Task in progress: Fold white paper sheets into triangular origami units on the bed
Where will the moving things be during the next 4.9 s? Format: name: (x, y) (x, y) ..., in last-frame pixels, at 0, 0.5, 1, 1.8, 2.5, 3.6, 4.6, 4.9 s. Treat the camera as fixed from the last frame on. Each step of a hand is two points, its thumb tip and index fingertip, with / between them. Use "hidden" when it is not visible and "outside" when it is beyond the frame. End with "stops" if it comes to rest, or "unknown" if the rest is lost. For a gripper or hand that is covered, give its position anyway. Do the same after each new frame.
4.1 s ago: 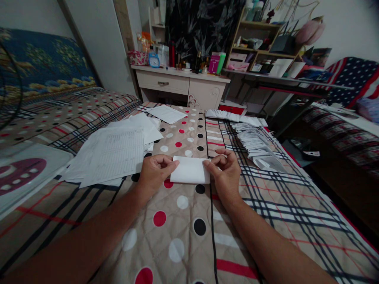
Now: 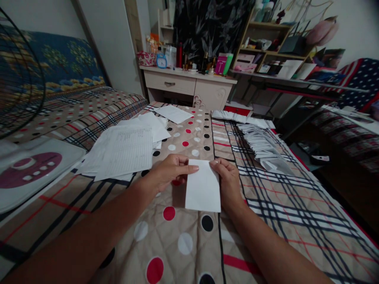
folded white paper sheet: (203, 186) (197, 202) (206, 193) (195, 191) (189, 183) (190, 183) (193, 175) (194, 178)
left hand: (203, 168)/(199, 169) (203, 168)/(194, 177) (194, 163)/(187, 173) (200, 167)/(191, 178) (189, 157)/(181, 171) (185, 149)/(171, 165) (188, 152)/(187, 149) (183, 150)/(172, 166)
right hand: (210, 163)/(213, 171) (199, 172)/(202, 182) (215, 168)/(216, 175) (196, 172)/(197, 179) (209, 162)/(206, 171) (202, 171)/(207, 180) (202, 174)/(208, 181) (206, 172)/(211, 182)

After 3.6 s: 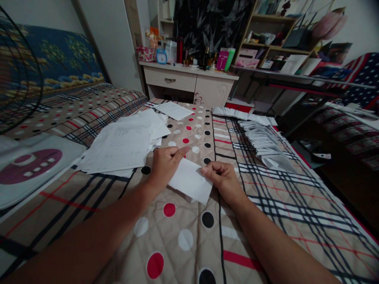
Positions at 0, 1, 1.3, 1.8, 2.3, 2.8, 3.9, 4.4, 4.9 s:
folded white paper sheet: (191, 180) (193, 172) (194, 175) (202, 172) (204, 179) (195, 152) (204, 161) (199, 161) (194, 161)
left hand: (186, 145)/(171, 162) (188, 148)/(187, 145) (183, 147)/(172, 163) (188, 149)/(195, 146) (193, 163)/(195, 156) (186, 155)/(181, 160) (187, 166)/(198, 172) (196, 183)/(200, 183) (197, 186)/(199, 189)
right hand: (203, 167)/(208, 177) (202, 170)/(209, 178) (207, 169)/(212, 178) (212, 166)/(215, 175) (212, 166)/(216, 173) (212, 167)/(208, 156) (226, 169)/(222, 176) (214, 178)/(211, 170) (211, 167)/(211, 166)

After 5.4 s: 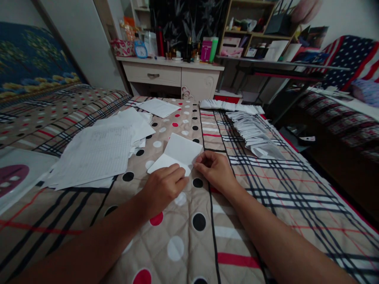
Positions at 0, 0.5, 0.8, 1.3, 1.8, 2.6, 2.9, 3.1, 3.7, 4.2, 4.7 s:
left hand: (186, 179)/(183, 184) (186, 178)/(182, 185) (175, 180)/(183, 181) (177, 175)/(183, 176) (174, 166)/(167, 173) (171, 165)/(165, 174) (172, 164)/(165, 173) (172, 164)/(165, 173) (172, 164)/(165, 172) (171, 165)/(171, 161) (180, 167)/(176, 166)

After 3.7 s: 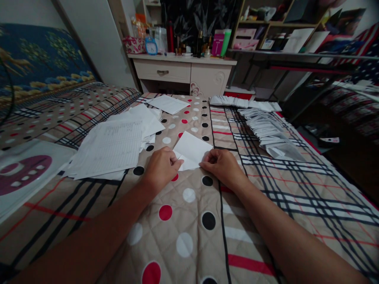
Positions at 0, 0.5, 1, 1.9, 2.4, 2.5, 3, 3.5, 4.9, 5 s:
left hand: (181, 160)/(174, 168) (180, 162)/(180, 158) (189, 164)/(185, 163) (174, 170)/(183, 162) (183, 170)/(191, 169) (181, 168)/(190, 167) (179, 175)/(189, 168) (186, 172)/(191, 166) (174, 175)/(189, 169) (174, 175)/(188, 169)
right hand: (202, 164)/(205, 166) (202, 164)/(205, 165) (204, 161)/(206, 163) (195, 180)/(195, 169) unknown

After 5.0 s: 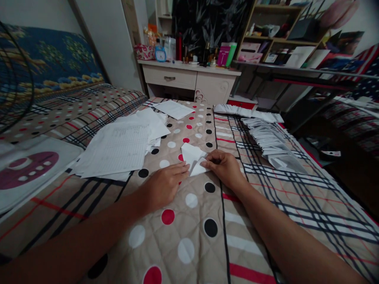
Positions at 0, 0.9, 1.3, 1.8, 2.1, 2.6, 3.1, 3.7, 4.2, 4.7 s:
right hand: (202, 163)/(205, 164) (202, 161)/(204, 161) (202, 161)/(204, 161) (196, 171)/(199, 162) (195, 175)/(191, 172) (194, 173)/(193, 172) (193, 174)/(195, 168) (203, 159)/(206, 161) (201, 161)/(206, 156) (204, 160)/(209, 161)

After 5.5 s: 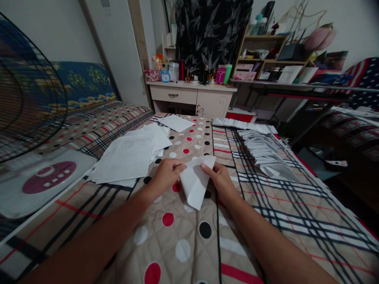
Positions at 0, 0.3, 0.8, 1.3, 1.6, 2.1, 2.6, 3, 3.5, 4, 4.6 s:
folded white paper sheet: (195, 181) (194, 193) (194, 194) (196, 198) stops
left hand: (187, 166)/(189, 171) (193, 175)/(192, 180) (189, 179)/(189, 179) (185, 192)/(189, 191) (186, 193)/(190, 192) (186, 191)/(191, 189) (186, 189)/(195, 183) (185, 187)/(197, 181) (188, 187)/(195, 186) (189, 192)/(193, 188) (188, 196)/(192, 193)
right hand: (200, 165)/(199, 167) (202, 169)/(206, 172) (204, 181)/(208, 183) (204, 191)/(210, 196) (199, 202)/(203, 186) (204, 195)/(198, 190) (204, 188)/(193, 184) (205, 189)/(193, 187) (204, 195)/(195, 190) (202, 195)/(196, 197) (202, 201)/(197, 204)

